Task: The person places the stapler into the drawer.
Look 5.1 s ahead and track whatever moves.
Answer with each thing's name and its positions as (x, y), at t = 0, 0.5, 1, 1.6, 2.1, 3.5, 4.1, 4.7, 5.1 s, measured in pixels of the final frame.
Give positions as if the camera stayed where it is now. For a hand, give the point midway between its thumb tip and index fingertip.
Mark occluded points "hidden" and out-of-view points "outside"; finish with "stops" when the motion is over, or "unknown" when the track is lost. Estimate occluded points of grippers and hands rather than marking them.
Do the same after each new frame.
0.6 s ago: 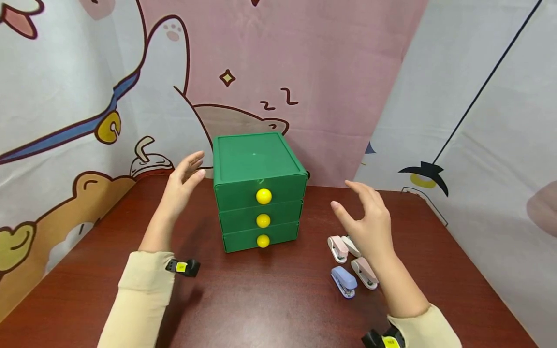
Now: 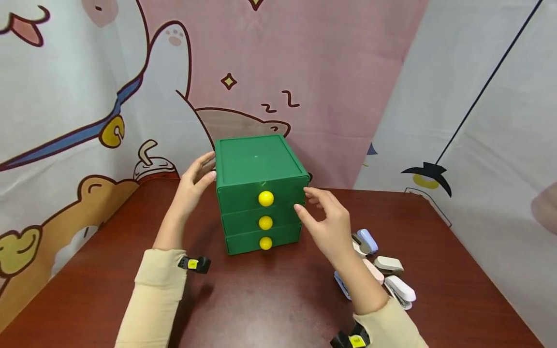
green drawer with yellow knob: (264, 194) (264, 194) (264, 194) (265, 199) (268, 210) (274, 227) stops
right hand: (305, 199) (282, 197) (272, 198) (273, 205) (278, 219) (295, 244) (335, 244) (353, 240) (351, 243)

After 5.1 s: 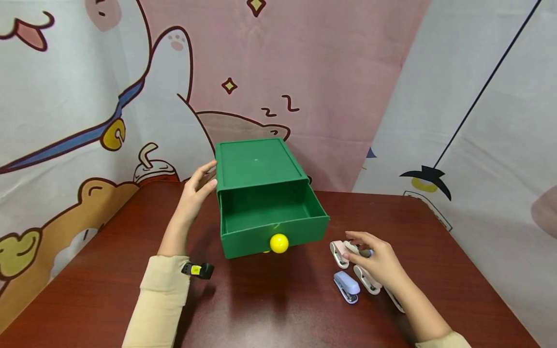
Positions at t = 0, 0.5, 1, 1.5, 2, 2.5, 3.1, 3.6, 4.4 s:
pink mini stapler: (339, 253) (339, 253) (339, 253) (341, 253) (343, 244) (347, 232) (347, 206) (336, 192) (306, 196)
right hand: (351, 245) (345, 245) (343, 252) (343, 254) (343, 245) (348, 230) (348, 207) (337, 192) (307, 197)

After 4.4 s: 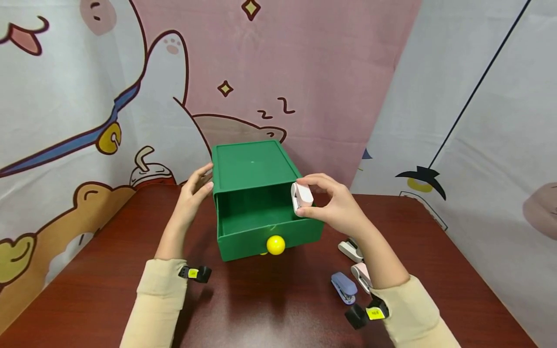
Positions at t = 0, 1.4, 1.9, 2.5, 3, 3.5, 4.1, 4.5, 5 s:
pink mini stapler: (302, 197) (300, 211) stops
right hand: (303, 198) (302, 198) (328, 196) (357, 211) (368, 223) (369, 232) (368, 239) (369, 237) (371, 227)

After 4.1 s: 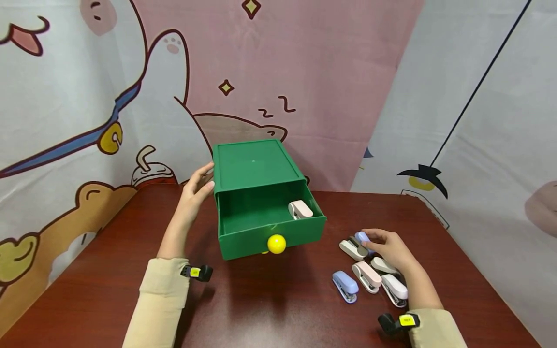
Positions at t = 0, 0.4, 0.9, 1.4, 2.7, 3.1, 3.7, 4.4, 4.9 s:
blue mini stapler: (365, 241) (365, 240) (365, 232) (364, 221) (316, 193) (292, 198) (285, 204) (289, 213) (289, 213)
right hand: (369, 238) (370, 236) (372, 226) (371, 214) (321, 185) (296, 192) (287, 199) (321, 196) (348, 206)

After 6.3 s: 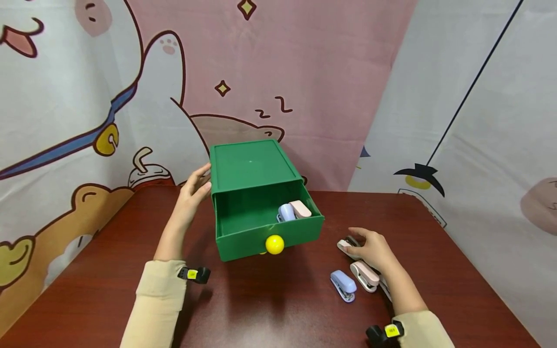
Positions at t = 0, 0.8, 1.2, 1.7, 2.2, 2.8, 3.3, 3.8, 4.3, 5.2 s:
white and grey mini stapler: (350, 246) (350, 242) (349, 236) (347, 223) (341, 199) (305, 191) (278, 196) (265, 207) (261, 223) (261, 223)
right hand: (354, 239) (354, 238) (354, 233) (351, 219) (344, 195) (309, 187) (280, 192) (265, 204) (265, 211) (284, 228)

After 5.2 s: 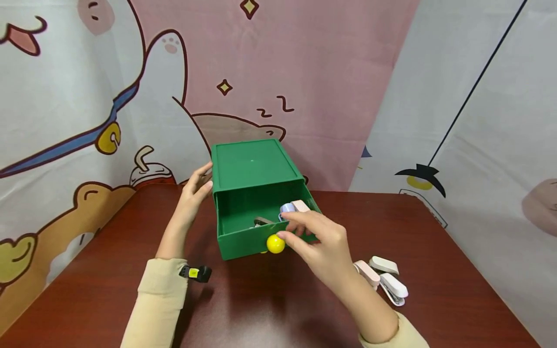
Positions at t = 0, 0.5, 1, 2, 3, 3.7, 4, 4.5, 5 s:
green drawer with yellow knob: (271, 230) (271, 230) (265, 217) (261, 198) stops
green drawer with yellow knob: hidden hidden (257, 230) (257, 230) (260, 222) (266, 246) (267, 256) stops
right hand: (285, 227) (281, 245) (273, 229) (268, 203) (268, 230) (276, 257) (277, 270) (284, 276) (326, 265)

